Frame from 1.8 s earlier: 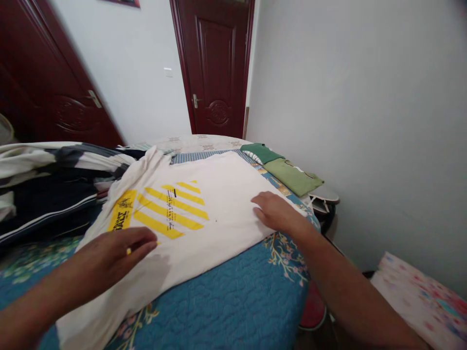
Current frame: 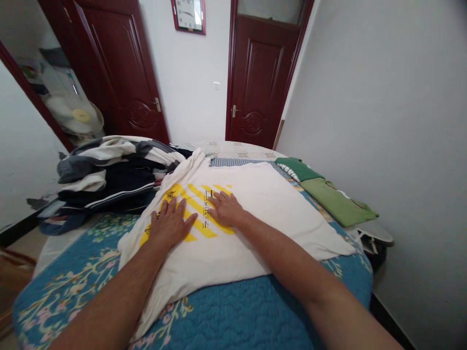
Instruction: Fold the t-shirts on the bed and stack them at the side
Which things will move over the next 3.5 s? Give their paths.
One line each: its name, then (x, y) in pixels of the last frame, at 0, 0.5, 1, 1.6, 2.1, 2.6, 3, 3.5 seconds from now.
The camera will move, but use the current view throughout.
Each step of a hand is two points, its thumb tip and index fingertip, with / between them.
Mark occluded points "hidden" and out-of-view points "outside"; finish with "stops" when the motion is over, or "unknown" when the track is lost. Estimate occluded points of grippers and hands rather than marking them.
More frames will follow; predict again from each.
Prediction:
left hand: (194, 213)/(184, 200) (194, 212)/(183, 202) (194, 212)/(183, 202) (195, 211)/(184, 201) (194, 212)/(184, 202) (177, 246)/(177, 228) (150, 331)/(150, 307) (147, 281)/(147, 287)
right hand: (208, 210)/(209, 197) (259, 188)/(261, 182) (290, 186)/(287, 183) (257, 234)/(258, 216) (331, 226)/(329, 220) (336, 232)/(330, 227) (333, 237)/(329, 231) (319, 252)/(316, 239)

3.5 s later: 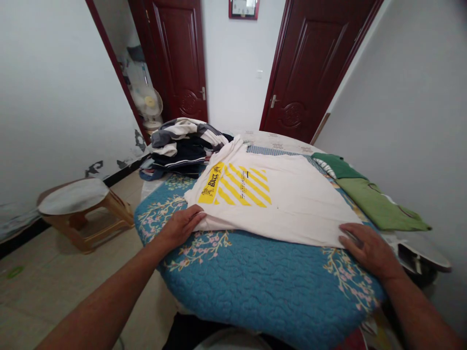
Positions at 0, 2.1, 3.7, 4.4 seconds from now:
white t-shirt with yellow striped print: (266, 196) (259, 190) (267, 179) (267, 188)
right hand: (342, 239)/(341, 229) (387, 259)/(372, 243) (343, 196)/(341, 192) (352, 207)/(351, 206)

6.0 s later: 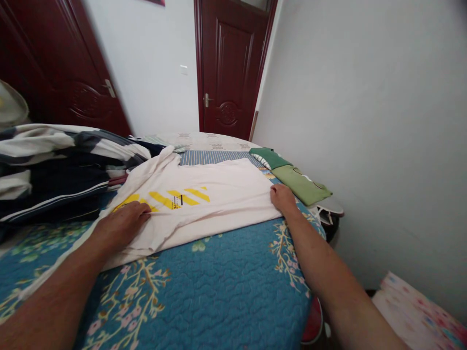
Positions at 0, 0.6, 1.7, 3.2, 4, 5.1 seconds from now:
left hand: (150, 212)/(149, 214) (184, 223)/(188, 210) (188, 228)/(176, 208) (176, 231)/(160, 213) (140, 242)/(116, 231) (150, 203)/(154, 204)
right hand: (273, 190)/(271, 189) (230, 206)/(226, 195) (271, 196)/(277, 188) (198, 251)/(202, 225) (251, 209)/(258, 199) (257, 208)/(255, 204)

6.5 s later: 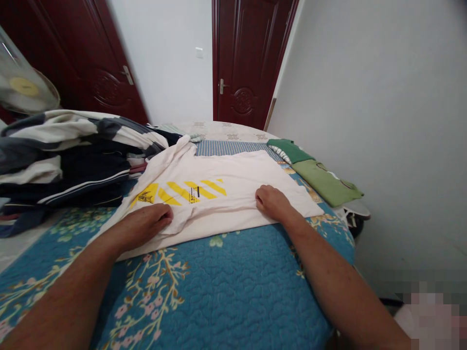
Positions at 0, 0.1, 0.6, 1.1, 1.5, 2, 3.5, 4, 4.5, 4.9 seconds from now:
left hand: (173, 219)/(168, 224) (173, 220)/(172, 219) (171, 213)/(171, 216) (180, 202)/(179, 200) (196, 201)/(195, 204) (188, 200)/(192, 194) (175, 230)/(175, 221) (175, 230)/(193, 214) (187, 218)/(184, 219) (191, 213)/(182, 219)
right hand: (259, 199)/(258, 199) (259, 196)/(258, 195) (258, 192)/(256, 192) (258, 194)/(256, 193) (256, 193)/(255, 194) (259, 193)/(258, 193) (239, 212)/(234, 204) (240, 211)/(235, 205) (240, 209)/(236, 200) (242, 208)/(243, 193)

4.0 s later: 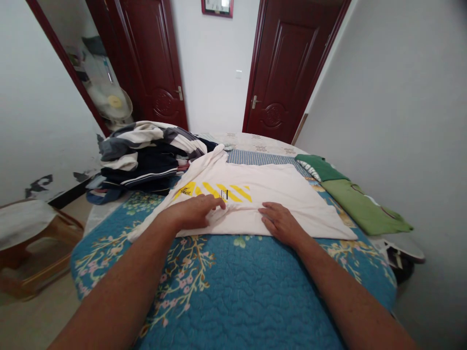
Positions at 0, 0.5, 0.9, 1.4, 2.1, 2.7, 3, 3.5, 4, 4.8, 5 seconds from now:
left hand: (209, 222)/(224, 211) (218, 214)/(215, 215) (223, 209)/(214, 214) (218, 206)/(217, 209) (197, 193)/(197, 196) (198, 200)/(195, 190) (191, 230)/(188, 222) (180, 230)/(187, 227) (178, 231)/(180, 234) (225, 224)/(222, 204) (225, 221)/(218, 202)
right hand: (265, 218)/(260, 211) (265, 216)/(262, 207) (267, 216)/(269, 202) (269, 217)/(269, 204) (270, 217)/(269, 205) (265, 219)/(260, 207) (240, 237)/(230, 225) (224, 230)/(218, 224) (234, 229)/(225, 227) (231, 225)/(234, 208) (232, 225)/(235, 207)

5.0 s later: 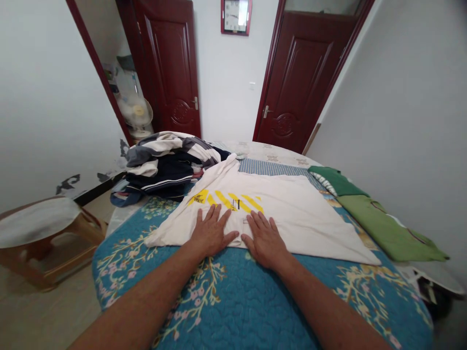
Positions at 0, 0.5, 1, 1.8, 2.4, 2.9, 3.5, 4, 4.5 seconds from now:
white t-shirt with yellow striped print: (259, 209) (260, 209) (257, 210) (258, 209) (260, 209) (260, 209) (260, 211) (252, 220) (254, 219)
left hand: (237, 232)/(230, 211) (224, 223)/(215, 204) (220, 218)/(209, 203) (210, 211)/(208, 202) (213, 211)/(209, 204) (212, 212)/(210, 205) (204, 183)/(204, 177) unknown
right hand: (243, 236)/(247, 218) (274, 232)/(279, 215) (328, 230)/(336, 220) (342, 230)/(341, 225) unknown

